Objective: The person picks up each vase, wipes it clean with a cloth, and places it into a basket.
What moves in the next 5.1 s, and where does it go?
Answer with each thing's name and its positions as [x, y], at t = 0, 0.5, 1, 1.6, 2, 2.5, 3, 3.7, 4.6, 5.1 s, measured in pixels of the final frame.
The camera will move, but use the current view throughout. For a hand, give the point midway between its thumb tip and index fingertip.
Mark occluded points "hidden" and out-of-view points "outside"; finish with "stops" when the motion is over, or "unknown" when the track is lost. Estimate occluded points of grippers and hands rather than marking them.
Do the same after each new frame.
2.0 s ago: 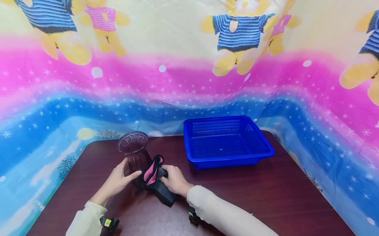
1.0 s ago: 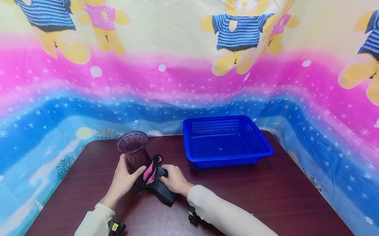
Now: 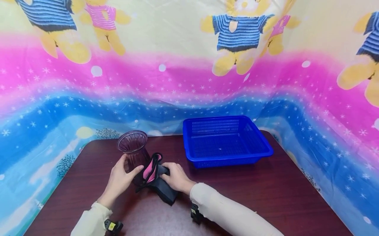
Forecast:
dark gray and pink cloth: [159, 180] [159, 180] [158, 178] [154, 165] [153, 164] [156, 173] [158, 181] [158, 176] [155, 168] [158, 176]
right hand: [161, 173] [161, 174] [160, 171] [156, 158] [156, 159] [158, 168] [161, 175] [160, 169] [157, 163] [160, 170]

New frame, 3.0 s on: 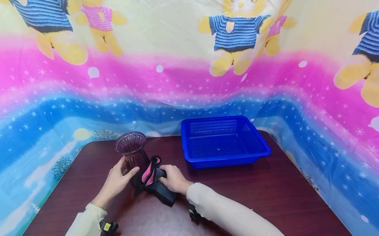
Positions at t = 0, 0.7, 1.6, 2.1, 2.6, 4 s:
dark gray and pink cloth: [156, 182] [156, 177] [153, 169] [156, 177] [157, 182] [151, 167]
right hand: [159, 177] [158, 170] [155, 165] [158, 172] [160, 177] [153, 162]

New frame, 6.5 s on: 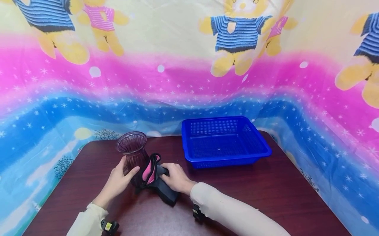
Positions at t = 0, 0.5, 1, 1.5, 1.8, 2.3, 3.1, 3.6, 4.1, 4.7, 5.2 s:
dark gray and pink cloth: [158, 180] [162, 181] [167, 183] [172, 186] [178, 187] [187, 189] [208, 189] [221, 189] [226, 188] [225, 193] [226, 193]
right hand: [161, 173] [164, 175] [167, 175] [173, 179] [178, 181] [187, 182] [208, 182] [219, 183] [223, 182] [222, 187] [221, 189]

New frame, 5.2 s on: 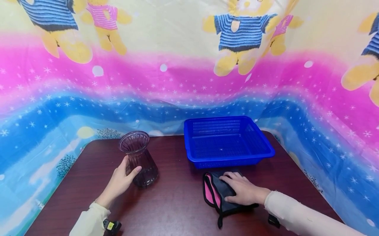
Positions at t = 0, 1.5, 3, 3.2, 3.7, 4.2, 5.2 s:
right hand: [223, 189] [225, 180] [232, 158] stops

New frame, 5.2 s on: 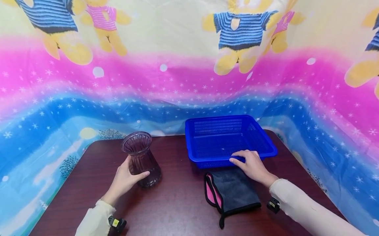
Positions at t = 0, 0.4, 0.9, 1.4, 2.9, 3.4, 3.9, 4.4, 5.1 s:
purple ribbed glass vase: [143, 160] [143, 159] [144, 154] [146, 147] [163, 132] [169, 127] [175, 123] [185, 122] [197, 118]
left hand: [145, 163] [145, 161] [146, 157] [149, 149] [167, 135] [172, 132] [178, 127] [185, 125] [196, 122]

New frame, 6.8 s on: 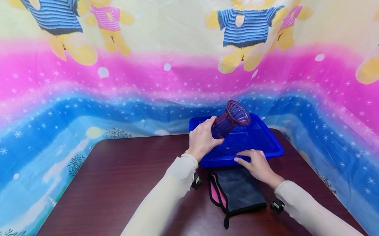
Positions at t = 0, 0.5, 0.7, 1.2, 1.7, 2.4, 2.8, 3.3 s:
purple ribbed glass vase: [226, 124] [229, 127] [230, 128] [232, 134] [233, 138] [233, 140] [231, 143] [231, 143]
left hand: [222, 128] [225, 131] [226, 132] [228, 137] [228, 141] [229, 144] stops

